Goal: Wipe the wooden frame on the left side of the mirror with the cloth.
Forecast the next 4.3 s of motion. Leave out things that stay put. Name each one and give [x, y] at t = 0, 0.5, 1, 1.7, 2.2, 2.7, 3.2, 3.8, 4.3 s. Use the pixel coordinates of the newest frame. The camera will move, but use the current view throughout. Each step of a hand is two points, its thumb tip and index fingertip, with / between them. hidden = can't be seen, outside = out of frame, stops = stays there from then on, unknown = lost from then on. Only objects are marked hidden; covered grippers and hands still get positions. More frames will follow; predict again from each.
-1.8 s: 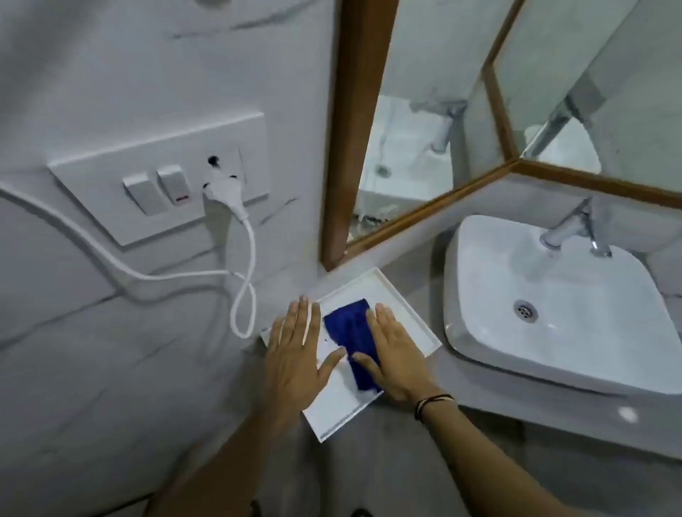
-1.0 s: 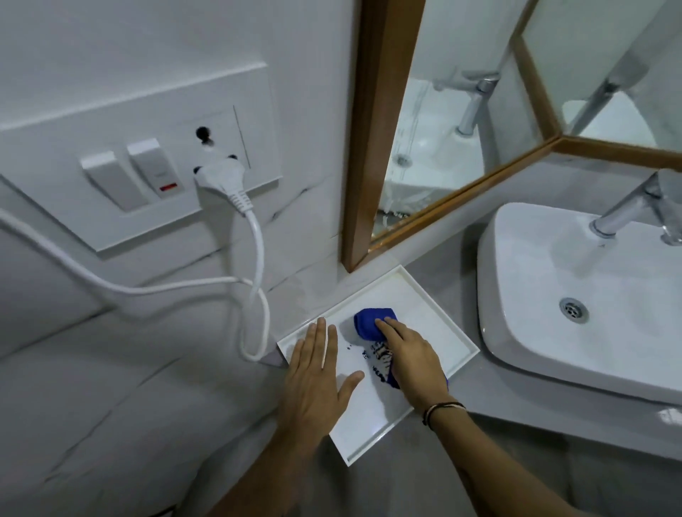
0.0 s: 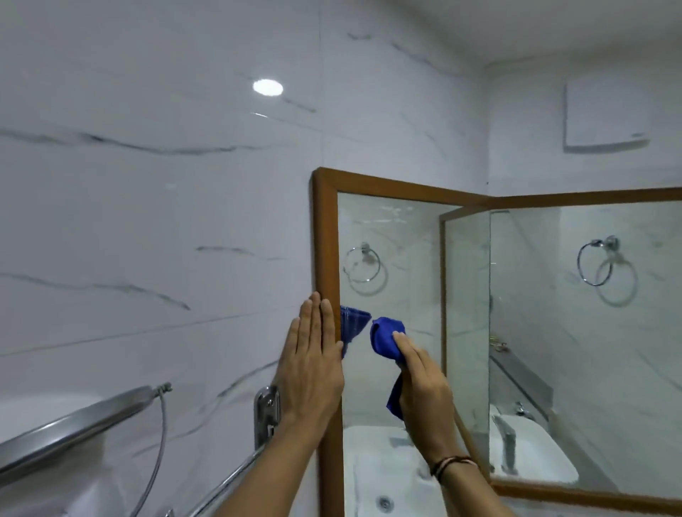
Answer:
blue cloth: [391, 352] [408, 228] [412, 223] [354, 224] [350, 227] [352, 278] [350, 307] [350, 304] [350, 334]
left hand: [337, 337]/[317, 299] [332, 220]/[313, 175] [333, 218]/[314, 175] [327, 215]/[312, 175] [326, 215]/[313, 175] [327, 215]/[314, 175] [332, 222]/[313, 180] [332, 221]/[314, 180] [335, 249]/[314, 208]
right hand: [401, 372]/[399, 332] [413, 221]/[420, 206] [408, 215]/[420, 204] [356, 223]/[362, 194] [344, 229]/[353, 195] [342, 281]/[349, 247] [341, 309]/[349, 275] [342, 306]/[351, 275] [342, 340]/[352, 308]

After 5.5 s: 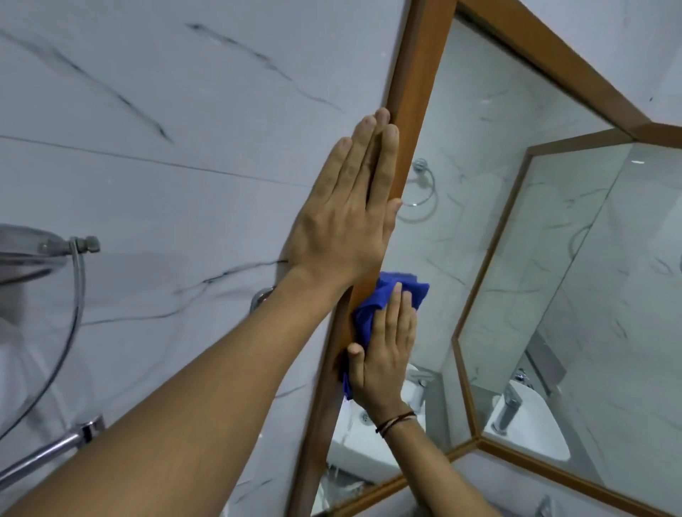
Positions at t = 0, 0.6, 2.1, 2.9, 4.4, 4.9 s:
blue cloth: [378, 320] [389, 286] [353, 407] [360, 396] [348, 433] outside
left hand: [401, 188]/[387, 119] [401, 198]/[383, 130] [371, 288]/[350, 237] [355, 341]/[335, 300] [341, 402]/[318, 365] [339, 405]/[317, 368]
right hand: [360, 330]/[390, 283] [373, 297]/[403, 255] [321, 423]/[361, 373] [339, 414]/[367, 370] [329, 451]/[352, 414] outside/[344, 488]

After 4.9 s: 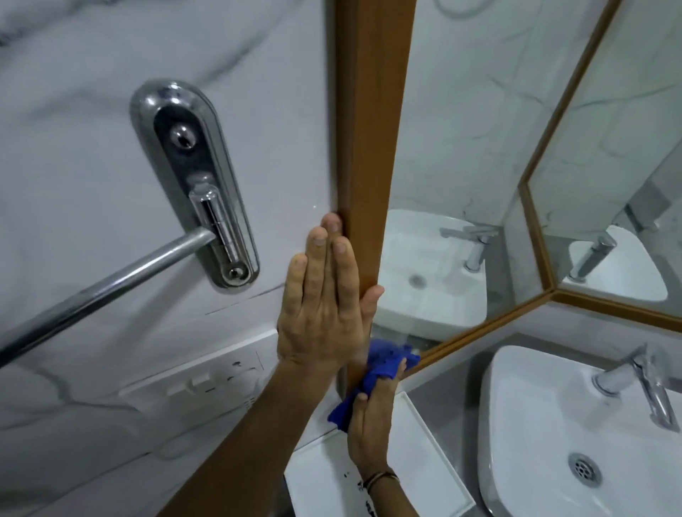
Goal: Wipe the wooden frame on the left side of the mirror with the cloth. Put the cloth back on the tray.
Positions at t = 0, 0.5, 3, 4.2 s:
blue cloth: [373, 384] [412, 353] [355, 395] [368, 493]
left hand: [373, 284]/[327, 240] [369, 288]/[328, 245] [369, 285]/[326, 249] [337, 494]/[321, 451]
right hand: [365, 390]/[397, 356] [439, 341]/[432, 328] [382, 364]/[405, 363] [343, 502]/[353, 467]

